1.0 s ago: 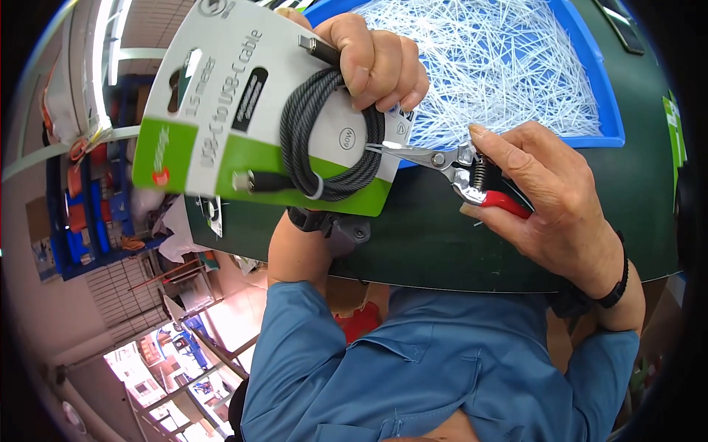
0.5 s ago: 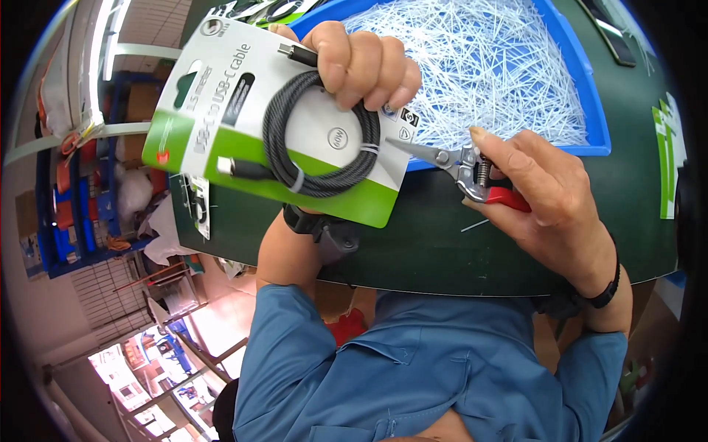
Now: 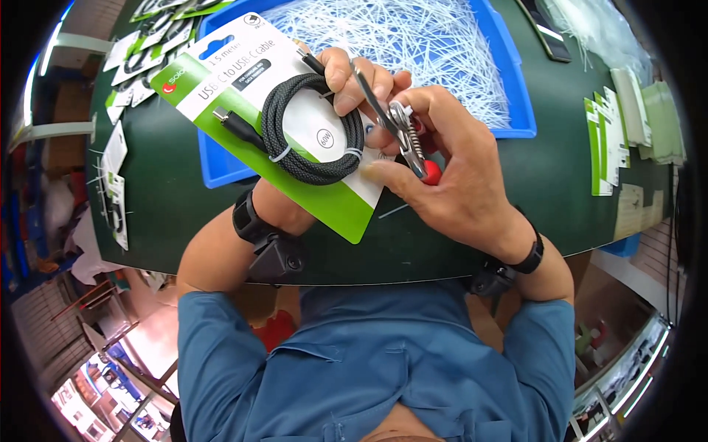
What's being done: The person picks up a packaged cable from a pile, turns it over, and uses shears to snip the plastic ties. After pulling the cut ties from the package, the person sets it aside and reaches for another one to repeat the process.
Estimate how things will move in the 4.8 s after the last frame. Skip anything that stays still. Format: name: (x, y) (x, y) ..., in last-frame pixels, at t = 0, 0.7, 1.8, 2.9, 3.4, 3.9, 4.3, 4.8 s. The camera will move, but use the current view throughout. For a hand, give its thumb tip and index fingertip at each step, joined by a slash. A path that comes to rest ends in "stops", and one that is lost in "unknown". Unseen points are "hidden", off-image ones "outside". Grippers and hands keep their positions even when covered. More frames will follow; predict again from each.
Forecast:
red-handled metal shears: (403, 130) (438, 145) (512, 80) (482, 82) (479, 78) (484, 79) (507, 72) (495, 67)
green and white carded USB-C cable: (282, 119) (279, 126) (152, 239) hidden hidden hidden hidden hidden
green and white carded USB-C cable: hidden hidden (69, 241) (119, 150) (78, 138) (230, 41) outside (337, 48)
left hand: (300, 54)/(327, 83) (305, 36)/(324, 106) (101, 229)/(159, 227) (131, 162)/(119, 166) (70, 155)/(68, 150) (165, 81)/(180, 35) outside outside
right hand: (373, 164)/(391, 116) (384, 166)/(403, 145) (485, 87)/(491, 55) (463, 95)/(468, 59) (461, 97)/(471, 59) (470, 93)/(477, 51) (487, 99)/(483, 44) (463, 115)/(487, 38)

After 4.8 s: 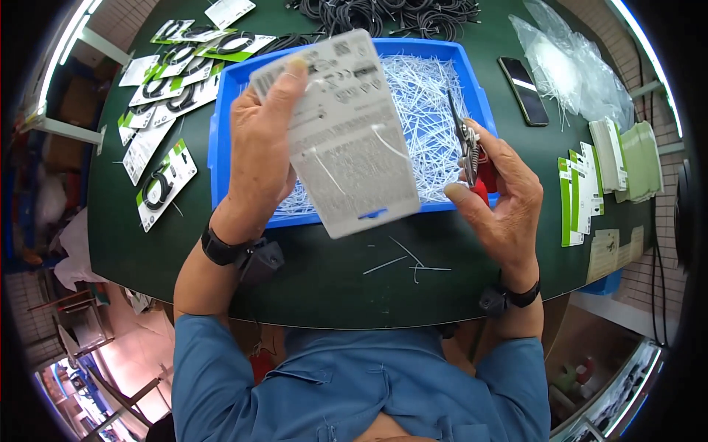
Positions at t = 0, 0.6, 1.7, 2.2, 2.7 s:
red-handled metal shears: (469, 149) (427, 168) (414, 170) stops
green and white carded USB-C cable: (343, 135) (352, 173) (345, 192) (328, 156) (331, 158)
left hand: (306, 81)/(325, 69) (346, 111)/(372, 124) (351, 119)/(377, 140) (298, 83)/(329, 93) (291, 83)/(328, 88)
right hand: (439, 191)/(466, 122) (430, 201)/(442, 134) (421, 201)/(421, 145) (423, 202)/(422, 146) (417, 202)/(420, 143)

